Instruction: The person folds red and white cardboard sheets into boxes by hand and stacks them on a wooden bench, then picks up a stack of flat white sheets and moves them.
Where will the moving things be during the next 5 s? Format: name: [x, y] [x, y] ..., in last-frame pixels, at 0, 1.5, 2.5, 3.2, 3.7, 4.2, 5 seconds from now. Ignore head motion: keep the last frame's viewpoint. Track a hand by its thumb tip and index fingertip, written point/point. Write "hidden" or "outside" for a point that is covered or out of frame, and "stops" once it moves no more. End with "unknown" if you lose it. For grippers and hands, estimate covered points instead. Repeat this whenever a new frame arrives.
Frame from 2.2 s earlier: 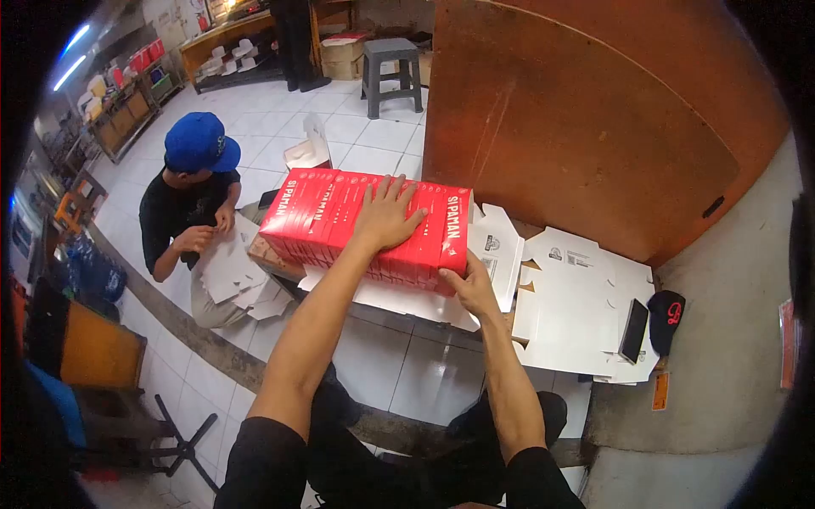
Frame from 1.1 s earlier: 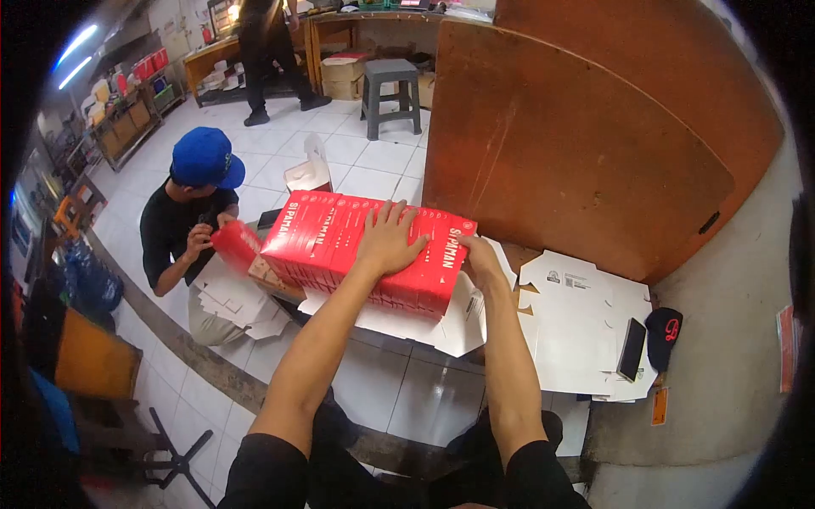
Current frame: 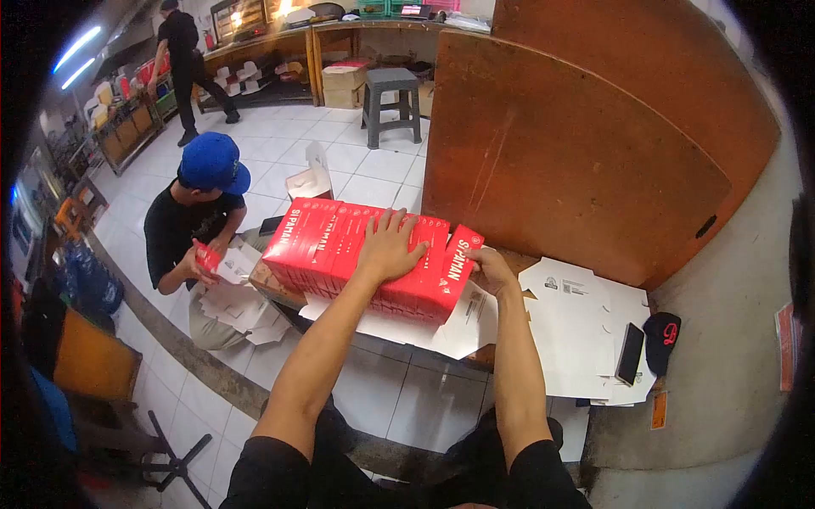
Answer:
red and white cardboard box sheet: [576, 331] [576, 331] [574, 334] [581, 332] [525, 430] [435, 408] [425, 413]
right hand: [466, 250]/[467, 255] [474, 223]/[446, 219] [524, 380]/[531, 327] [586, 326]/[586, 319] [579, 435]/[591, 423] [461, 369]/[467, 369] [455, 377]/[465, 377]

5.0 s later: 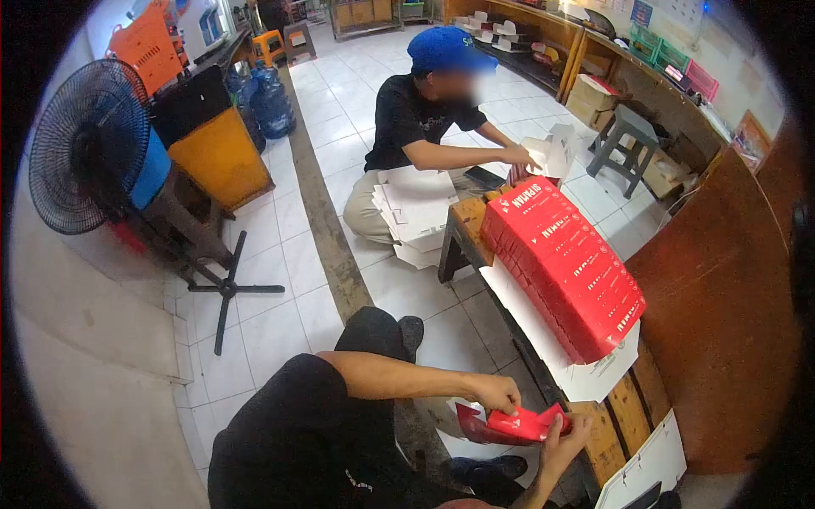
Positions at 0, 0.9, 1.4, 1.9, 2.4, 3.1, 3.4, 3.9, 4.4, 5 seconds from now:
red and white cardboard box sheet: [509, 425] [491, 438] [493, 380] [492, 375] [495, 373] [491, 435] [548, 464] [514, 382] [516, 376] [513, 374]
left hand: [513, 418]/[512, 419] [502, 441]/[494, 436] [505, 348]/[508, 349] [517, 376]/[513, 374] [521, 394]/[519, 392] [519, 425]/[531, 413] [472, 485]/[509, 470] [516, 385]/[517, 376] [516, 378]/[517, 370] [517, 394]/[523, 391]
right hand: [559, 417]/[564, 422] [512, 434]/[518, 423] [493, 413]/[501, 392] [522, 402]/[524, 399] [523, 405]/[528, 396] [549, 421]/[556, 407] [617, 451]/[604, 448] [565, 429]/[539, 386] [545, 414]/[559, 398] [519, 413]/[530, 395]

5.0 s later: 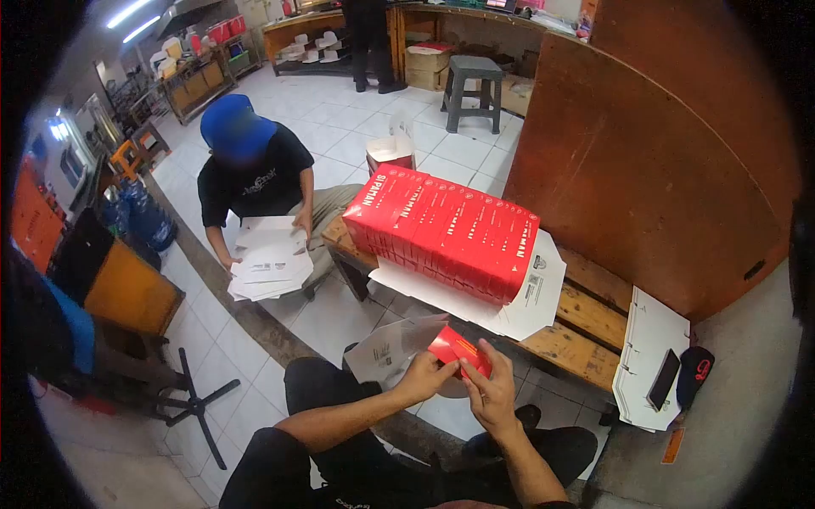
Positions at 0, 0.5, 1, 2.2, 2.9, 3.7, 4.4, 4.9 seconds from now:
red and white cardboard box sheet: [427, 354] [432, 355] [467, 389] [456, 401] [483, 376] [463, 354] [479, 379] [488, 382]
left hand: [458, 364]/[464, 358] [456, 374]/[463, 372] [467, 386]/[474, 390] [462, 371]/[457, 377] [473, 400]/[467, 347] [446, 380]/[437, 337] [462, 403]/[467, 347] [451, 382]/[458, 329]
right hand: [467, 380]/[463, 361] [455, 381]/[464, 352] [508, 356]/[498, 351] [467, 389]/[469, 378] [499, 386]/[516, 345] [469, 390]/[473, 367] [501, 393]/[558, 334] [517, 412]/[537, 366]

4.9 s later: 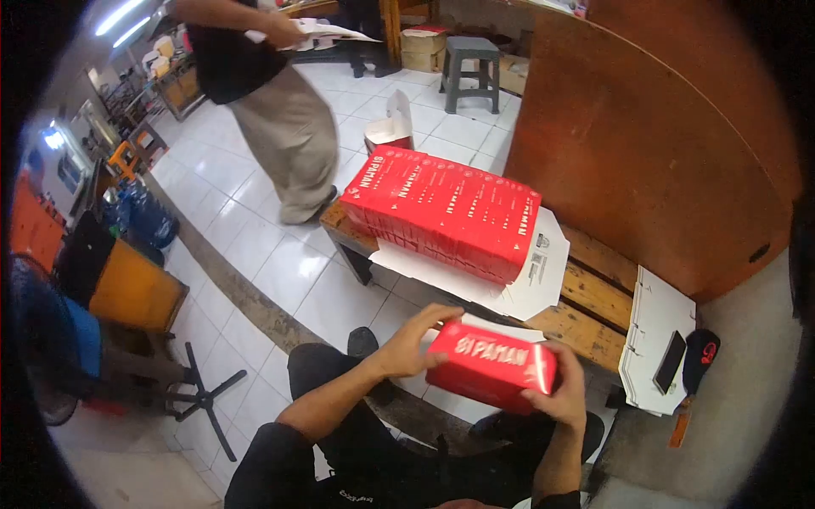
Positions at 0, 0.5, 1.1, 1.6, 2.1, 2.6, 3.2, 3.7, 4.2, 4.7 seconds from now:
red and white cardboard box sheet: [492, 364] [484, 365] [479, 363] [482, 363] [473, 380] [482, 373] [474, 373] [467, 373] stops
left hand: [454, 364]/[460, 309] [447, 369]/[449, 314] [432, 325]/[446, 306] [444, 323]/[459, 310] [439, 329]/[446, 331] [455, 336]/[462, 329] [355, 411]/[341, 388] [310, 485]/[280, 453] [305, 479]/[288, 451] [303, 478]/[293, 456]
right hand: [521, 395]/[541, 347] [559, 372]/[528, 340] [554, 383]/[525, 348] [537, 361]/[529, 342] [537, 356]/[520, 357] [548, 348]/[531, 348] [503, 360]/[510, 340] [490, 362]/[499, 343] stops

